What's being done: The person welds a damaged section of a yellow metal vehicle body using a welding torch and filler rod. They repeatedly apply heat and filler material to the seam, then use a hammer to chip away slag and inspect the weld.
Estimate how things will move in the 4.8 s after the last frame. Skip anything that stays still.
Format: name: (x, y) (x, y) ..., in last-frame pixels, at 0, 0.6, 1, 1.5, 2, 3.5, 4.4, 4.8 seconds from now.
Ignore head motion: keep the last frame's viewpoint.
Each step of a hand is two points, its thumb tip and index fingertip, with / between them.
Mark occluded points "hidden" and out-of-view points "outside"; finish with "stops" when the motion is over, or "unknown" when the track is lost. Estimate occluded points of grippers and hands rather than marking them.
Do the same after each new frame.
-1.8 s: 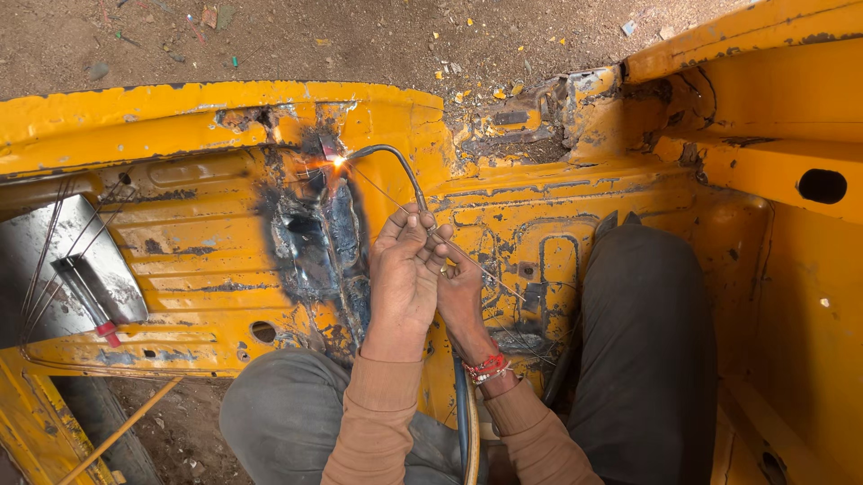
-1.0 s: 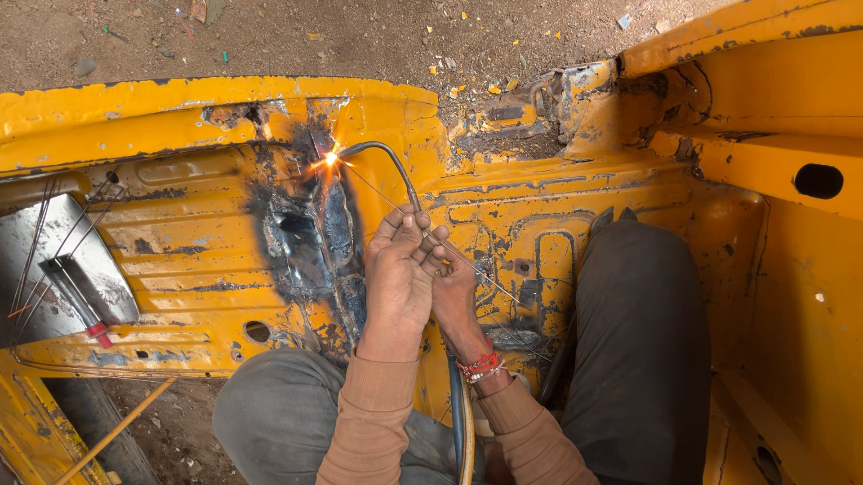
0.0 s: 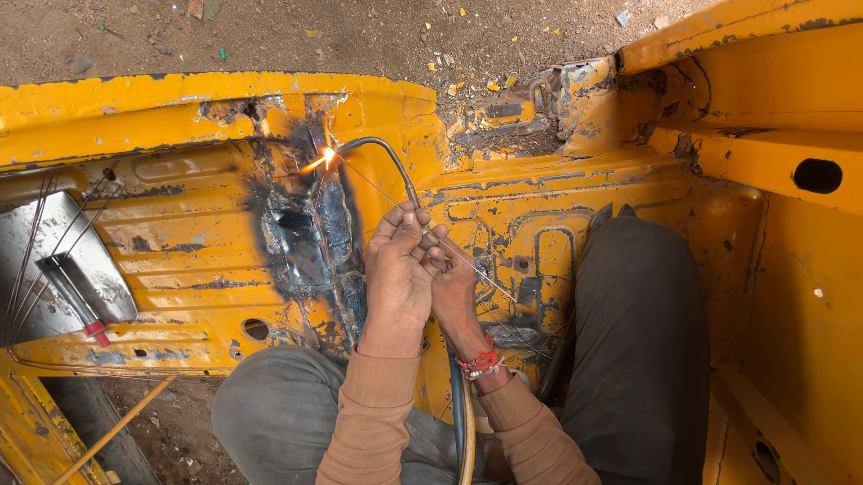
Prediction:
brass gas welding torch: (423, 225) (437, 217) (421, 219) (417, 219) (416, 220) (412, 246) stops
thin copper filler rod: (430, 233) (427, 231) (428, 236) (425, 238) (424, 238) (218, 264) (235, 259) (243, 256)
left hand: (412, 216)/(413, 208) (410, 214)/(410, 208) (410, 218)/(412, 209) (406, 221)/(411, 212) (405, 222)/(410, 211) (262, 214)/(258, 224) (276, 211)/(275, 221) (285, 207)/(282, 220)
right hand: (420, 255)/(418, 231) (429, 249)/(430, 225) (430, 237)/(415, 226) (422, 240)/(411, 224) (422, 241)/(409, 226) (396, 260)/(396, 255) stops

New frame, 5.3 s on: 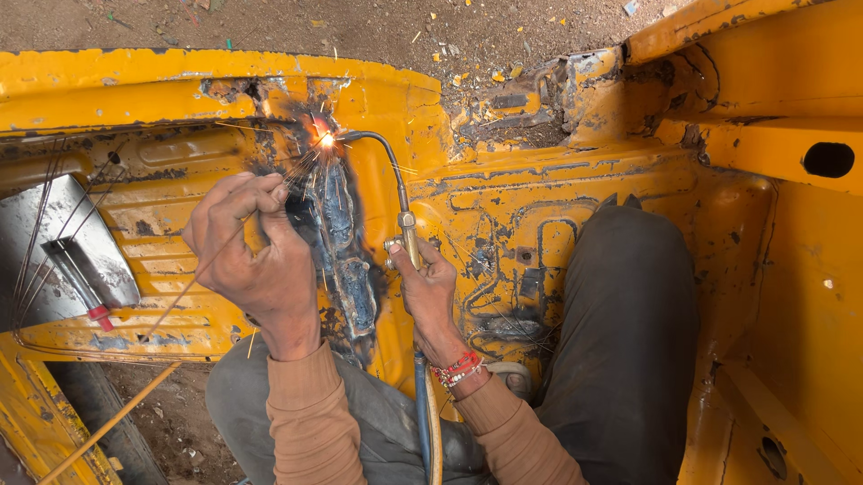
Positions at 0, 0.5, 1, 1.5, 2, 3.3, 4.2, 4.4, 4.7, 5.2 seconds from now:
thin copper filler rod: (229, 240) (233, 234) (237, 231) (237, 231) (235, 231) (282, 224) (295, 224) stops
left hand: (276, 187)/(272, 201) (275, 188)/(272, 196) (278, 184)/(279, 199) (277, 186)/(276, 194) (279, 183)/(275, 194) (304, 178)/(310, 185) (310, 177)/(317, 186) stops

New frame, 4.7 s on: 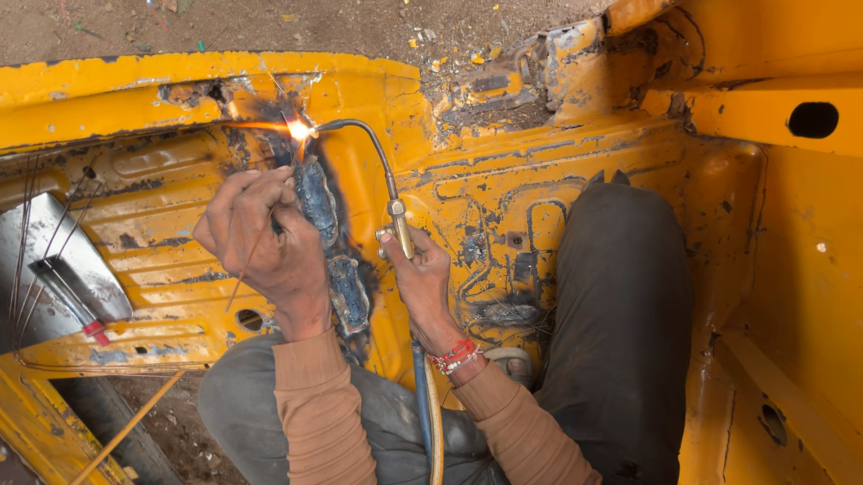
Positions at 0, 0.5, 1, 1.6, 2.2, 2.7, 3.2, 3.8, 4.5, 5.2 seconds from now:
thin copper filler rod: (262, 232) (267, 227) (267, 225) (268, 225) (244, 245) (242, 227) (260, 218) (266, 211) stops
left hand: (277, 179)/(286, 188) (282, 183)/(289, 185) (281, 184)/(290, 187) (283, 182)/(293, 190) (265, 181)/(260, 201) (267, 179)/(259, 202) (283, 179)/(279, 191) (285, 181)/(282, 187) stops

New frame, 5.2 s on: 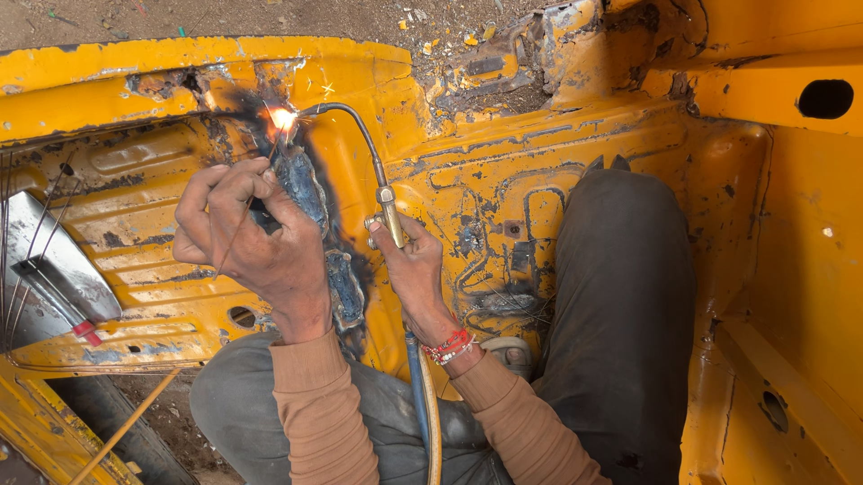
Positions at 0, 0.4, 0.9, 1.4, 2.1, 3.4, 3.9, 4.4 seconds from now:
brass gas welding torch: (391, 214) (391, 215) (390, 214) (420, 209) (388, 217) (404, 266) outside outside
thin copper filler rod: (247, 206) (250, 204) (250, 207) (207, 243) (172, 280) (350, 344) outside outside
left hand: (257, 179)/(261, 179) (258, 181)/(261, 179) (260, 180)/(264, 181) (221, 194)/(225, 218) (189, 227)/(194, 238) (306, 300)/(265, 266) outside outside
right hand: (372, 227)/(377, 216) (372, 228)/(375, 216) (372, 227)/(374, 217) (402, 223)/(404, 207) (369, 236)/(376, 221) (394, 279)/(385, 259) outside (692, 360)/(690, 351)

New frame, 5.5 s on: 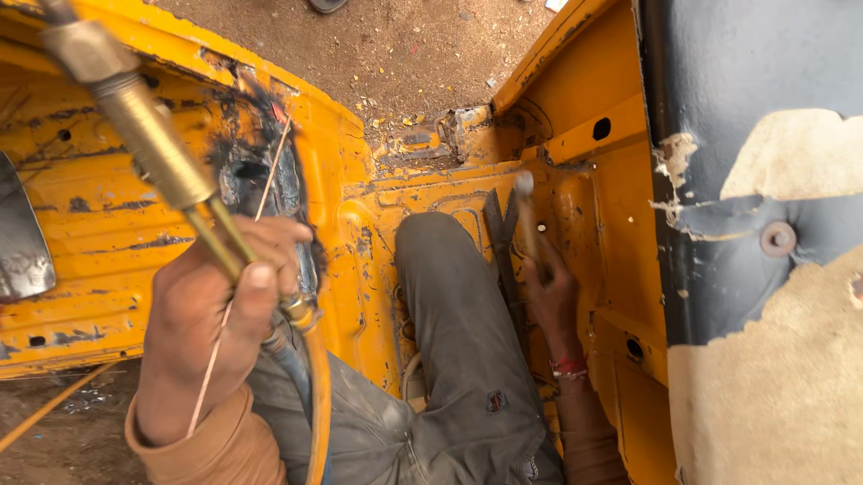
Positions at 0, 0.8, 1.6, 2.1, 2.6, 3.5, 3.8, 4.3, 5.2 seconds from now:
brass gas welding torch: (151, 141) outside outside outside outside outside outside outside outside
thin copper filler rod: (240, 269) (275, 83) (270, 63) (264, 68) (266, 68) (264, 71) (265, 70) (267, 73) (252, 81)
wooden-handled hammer: (531, 240) (325, 139) (326, 146) (321, 151) (319, 150) (319, 150) (326, 153) (319, 153) (313, 155)
left hand: (270, 262)/(286, 277) (276, 57)/(290, 146) (248, 40)/(272, 130) (249, 41)/(272, 128) (257, 38)/(277, 129) (268, 39)/(284, 130) (264, 35)/(281, 126) (268, 44)/(284, 127) (255, 50)/(276, 130)
right hand: (526, 259)/(541, 231) (329, 157)/(334, 133) (328, 163)/(333, 132) (324, 173)/(331, 139) (323, 170)/(329, 139) (320, 159)/(325, 136) (324, 164)/(331, 140) (317, 169)/(324, 144) (314, 170)/(320, 142)

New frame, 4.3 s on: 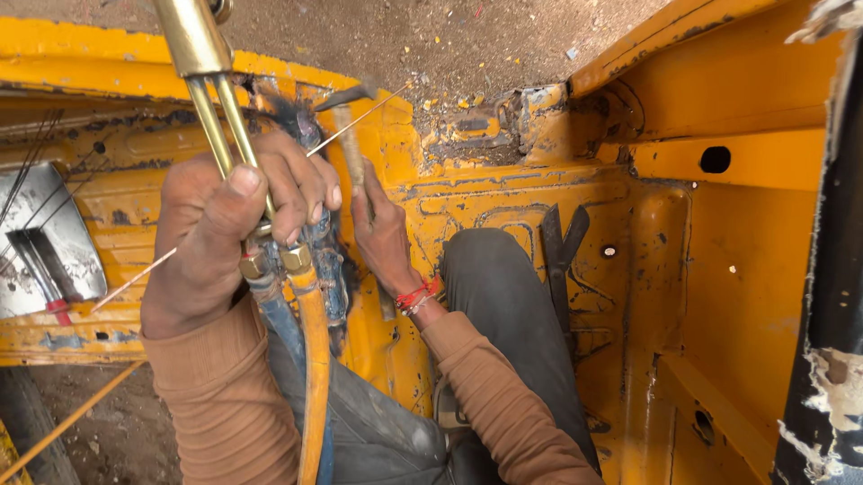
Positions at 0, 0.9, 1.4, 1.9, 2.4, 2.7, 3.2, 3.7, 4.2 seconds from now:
brass gas welding torch: (197, 43) (183, 49) (182, 42) (180, 40) (183, 48) (191, 46) (202, 55) (189, 64) (200, 67)
thin copper filler rod: (254, 195) (236, 205) (235, 203) (239, 192) (241, 201) (237, 199) (237, 207) (235, 220) (238, 222)
left hand: (245, 176)/(285, 244) (230, 182)/(276, 245) (226, 181)/(274, 247) (229, 175)/(276, 242) (231, 176)/(274, 247) (236, 178)/(279, 239) (244, 185)/(280, 247) (233, 196)/(274, 258) (241, 199)/(275, 254)

